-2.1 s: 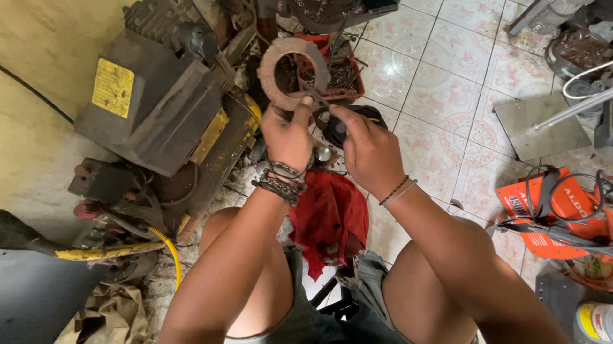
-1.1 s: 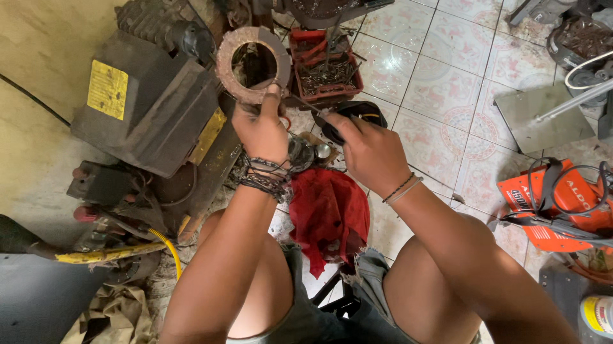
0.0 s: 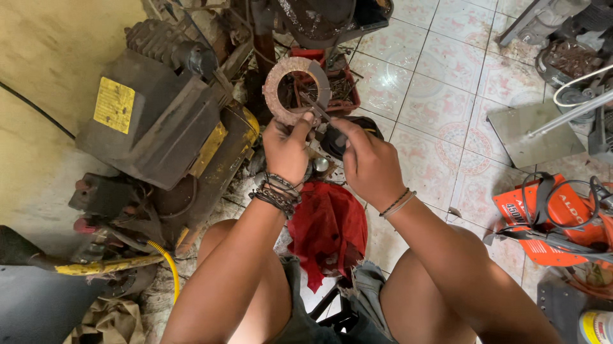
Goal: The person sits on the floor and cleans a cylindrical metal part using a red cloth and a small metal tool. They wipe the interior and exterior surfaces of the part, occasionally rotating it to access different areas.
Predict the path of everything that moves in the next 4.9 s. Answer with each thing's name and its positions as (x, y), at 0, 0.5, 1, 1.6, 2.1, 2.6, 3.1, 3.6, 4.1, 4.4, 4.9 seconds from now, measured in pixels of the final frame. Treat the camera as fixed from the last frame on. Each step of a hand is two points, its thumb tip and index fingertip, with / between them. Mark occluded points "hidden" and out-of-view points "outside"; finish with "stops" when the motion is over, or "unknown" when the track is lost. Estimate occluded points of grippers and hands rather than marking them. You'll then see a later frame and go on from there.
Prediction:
rusty flat metal ring: (297, 91) (284, 91) (302, 97) (305, 97) (312, 103) (318, 100) (339, 101) (334, 109) (329, 149) (322, 167) (328, 172)
thin metal file: (318, 108) (315, 118) (317, 114) (323, 115) (319, 112) (331, 113) (341, 101) (339, 114) (347, 155) (352, 180) (345, 187)
left hand: (307, 112)/(308, 121) (296, 114)/(299, 123) (310, 117)/(314, 124) (317, 118)/(317, 118) (322, 122)/(323, 123) (325, 120)/(327, 124) (340, 123)/(341, 123) (334, 130)/(333, 130) (331, 168)/(334, 167) (325, 186)/(325, 179) (332, 191)/(335, 190)
right hand: (352, 141)/(334, 120) (346, 146)/(327, 124) (346, 144)/(329, 121) (353, 145)/(335, 121) (348, 143)/(331, 119) (357, 146)/(342, 123) (359, 141)/(347, 105) (354, 149)/(342, 116) (356, 192)/(351, 161) (366, 207)/(357, 178) (365, 219)/(353, 194)

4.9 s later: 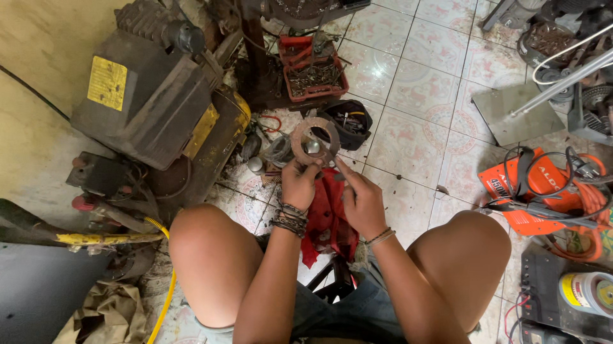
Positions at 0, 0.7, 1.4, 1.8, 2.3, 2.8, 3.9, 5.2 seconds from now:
rusty flat metal ring: (315, 142) (321, 148) (323, 153) (320, 153) (321, 154) (314, 150) (309, 146) (302, 145)
thin metal file: (331, 155) (328, 155) (331, 158) (330, 160) (331, 161) (330, 161) (327, 158) (315, 155)
left hand: (319, 160)/(323, 160) (323, 169)/(326, 166) (323, 173)/(327, 172) (320, 173)/(325, 173) (322, 173)/(326, 176) (317, 169)/(320, 167) (311, 165)/(317, 165) (306, 162)/(309, 157)
right hand: (351, 185)/(338, 160) (349, 183)/(332, 159) (348, 185)/(335, 162) (349, 188)/(336, 163) (347, 187)/(335, 162) (346, 188)/(335, 164) (343, 182)/(331, 160) (336, 180)/(321, 157)

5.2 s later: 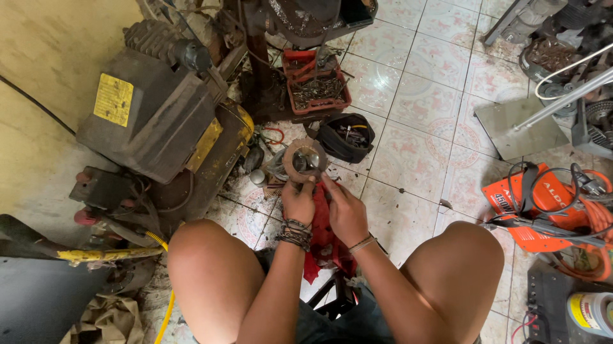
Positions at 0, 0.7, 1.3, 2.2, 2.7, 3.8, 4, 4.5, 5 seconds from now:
rusty flat metal ring: (305, 161) (303, 163) (331, 169) (307, 160) (306, 158) (318, 165) stops
thin metal file: (317, 171) (330, 163) (354, 162) (325, 173) (319, 172) (327, 174) stops
left hand: (309, 177)/(311, 172) (303, 180)/(306, 174) (343, 183)/(339, 177) (315, 176)/(312, 170) (313, 174)/(310, 168) (320, 185)/(321, 180) stops
right hand: (338, 197)/(323, 174) (347, 189)/(338, 167) (351, 185)/(363, 161) (338, 197)/(329, 173) stops

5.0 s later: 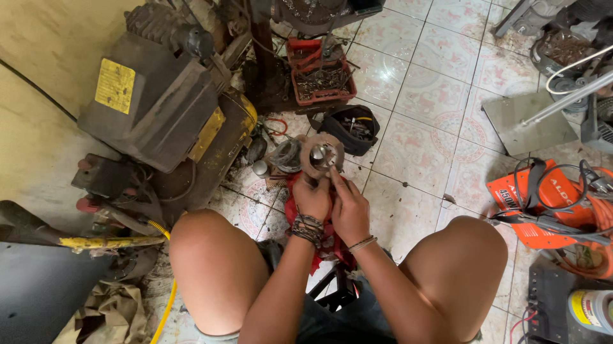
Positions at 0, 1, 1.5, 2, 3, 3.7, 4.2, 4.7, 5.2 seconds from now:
rusty flat metal ring: (322, 157) (323, 156) (313, 151) (307, 149) (320, 153) (314, 150) (309, 147) (310, 148) (318, 150)
left hand: (324, 176)/(323, 170) (325, 176)/(325, 169) (318, 171)/(317, 165) (314, 170)/(313, 164) (324, 173)/(323, 169) (318, 171)/(319, 169) (314, 168)/(313, 162) (316, 168)/(318, 163) (323, 172)/(324, 169)

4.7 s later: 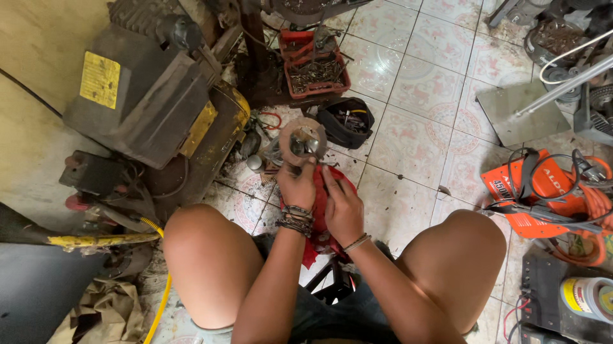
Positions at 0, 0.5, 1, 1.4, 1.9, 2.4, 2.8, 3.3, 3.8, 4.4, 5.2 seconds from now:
left hand: (309, 162)/(311, 157) (316, 166)/(317, 163) (309, 161)/(310, 157) (298, 156)/(299, 160) (313, 156)/(312, 157) (306, 157)/(304, 155) (302, 159)/(302, 157) (306, 164)/(304, 161) (312, 164)/(312, 166) (301, 166)/(300, 165) (313, 167)/(312, 164)

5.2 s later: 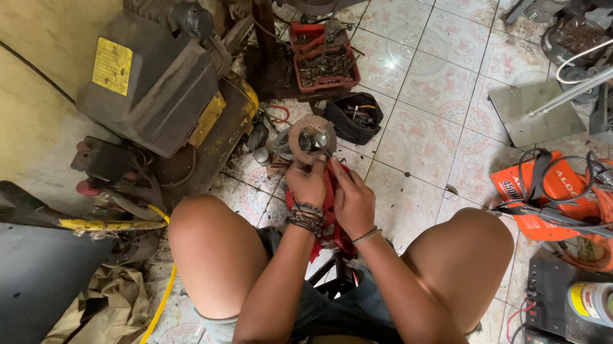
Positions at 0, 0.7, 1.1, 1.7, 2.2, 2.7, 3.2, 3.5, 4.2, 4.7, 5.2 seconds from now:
rusty flat metal ring: (312, 140) (325, 144) (324, 144) (327, 147) (318, 143) (308, 141) (311, 141) (276, 130) (319, 136) (307, 137) (317, 140)
left hand: (320, 160)/(319, 156) (328, 166)/(327, 163) (327, 167)/(327, 163) (330, 168)/(328, 165) (325, 163)/(322, 162) (314, 160)/(314, 159) (316, 162)/(316, 159) (288, 152)/(285, 146) (315, 153)/(317, 152) (314, 153)/(310, 147) (322, 161)/(321, 155)
right hand: (344, 184)/(331, 158) (348, 182)/(337, 155) (348, 183)/(335, 156) (348, 184)/(336, 157) (346, 187)/(333, 162) (341, 190)/(329, 164) (341, 188)/(328, 162) (349, 190)/(335, 166) (356, 177)/(345, 153) (344, 183)/(332, 157) (344, 182)/(330, 157)

